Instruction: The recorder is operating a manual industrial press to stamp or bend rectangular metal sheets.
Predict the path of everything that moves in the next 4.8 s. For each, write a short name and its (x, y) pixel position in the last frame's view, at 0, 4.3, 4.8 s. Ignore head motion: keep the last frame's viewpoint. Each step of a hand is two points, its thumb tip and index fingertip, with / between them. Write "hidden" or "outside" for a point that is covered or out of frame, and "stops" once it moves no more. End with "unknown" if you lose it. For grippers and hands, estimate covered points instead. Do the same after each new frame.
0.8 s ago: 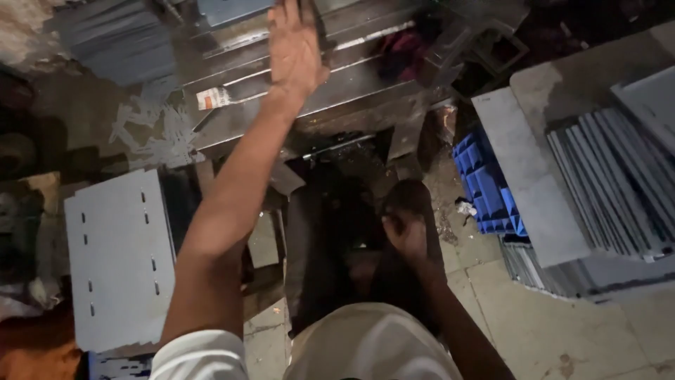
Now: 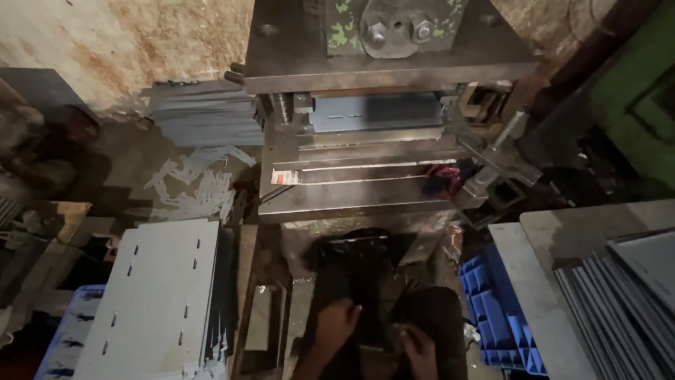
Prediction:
right hand: (403, 328)/(400, 323) (455, 350)/(471, 338) outside

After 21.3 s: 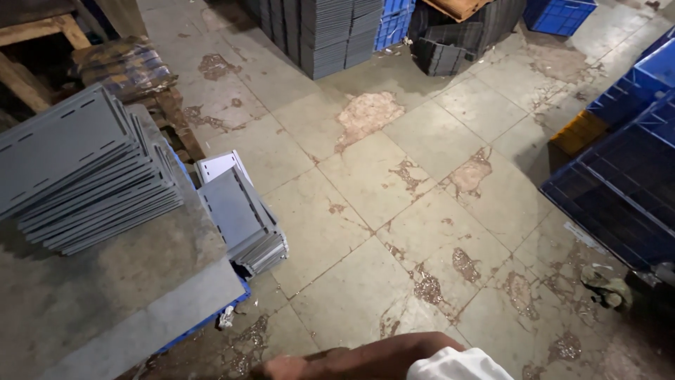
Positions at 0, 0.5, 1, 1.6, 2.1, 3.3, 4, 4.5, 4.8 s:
right hand: outside/(249, 378) outside outside outside outside outside outside stops

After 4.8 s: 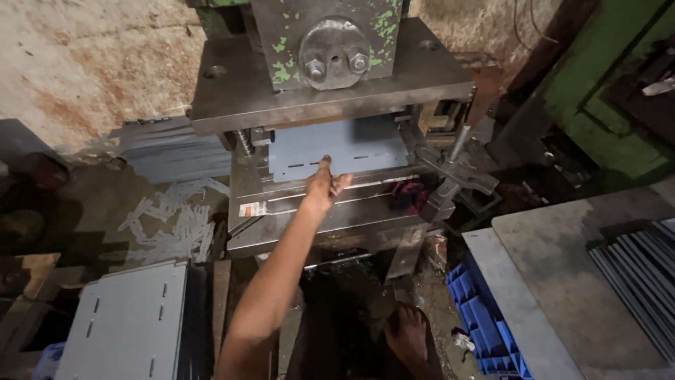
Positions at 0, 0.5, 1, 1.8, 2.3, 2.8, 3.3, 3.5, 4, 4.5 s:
slotted gray metal sheet: (124, 325) (124, 325) (124, 325) (124, 325) (124, 325) (124, 325) (124, 325) (117, 360) (107, 365) (122, 356)
left hand: (325, 158)/(337, 167) (337, 172)/(333, 154) (330, 174)/(332, 157) (340, 150)/(331, 147) (349, 288)/(348, 280) (337, 316)/(335, 311) (208, 302)/(178, 293) (212, 330)/(138, 331) (144, 338)/(130, 323) (134, 334)/(86, 332)
right hand: (385, 320)/(397, 304) (387, 322)/(397, 306) (388, 322)/(396, 311) (385, 322)/(395, 305) (378, 342)/(383, 325) (380, 346)/(382, 332) (391, 343)/(387, 339) (391, 340)/(387, 336) (384, 332)/(379, 327) (381, 335)/(377, 331)

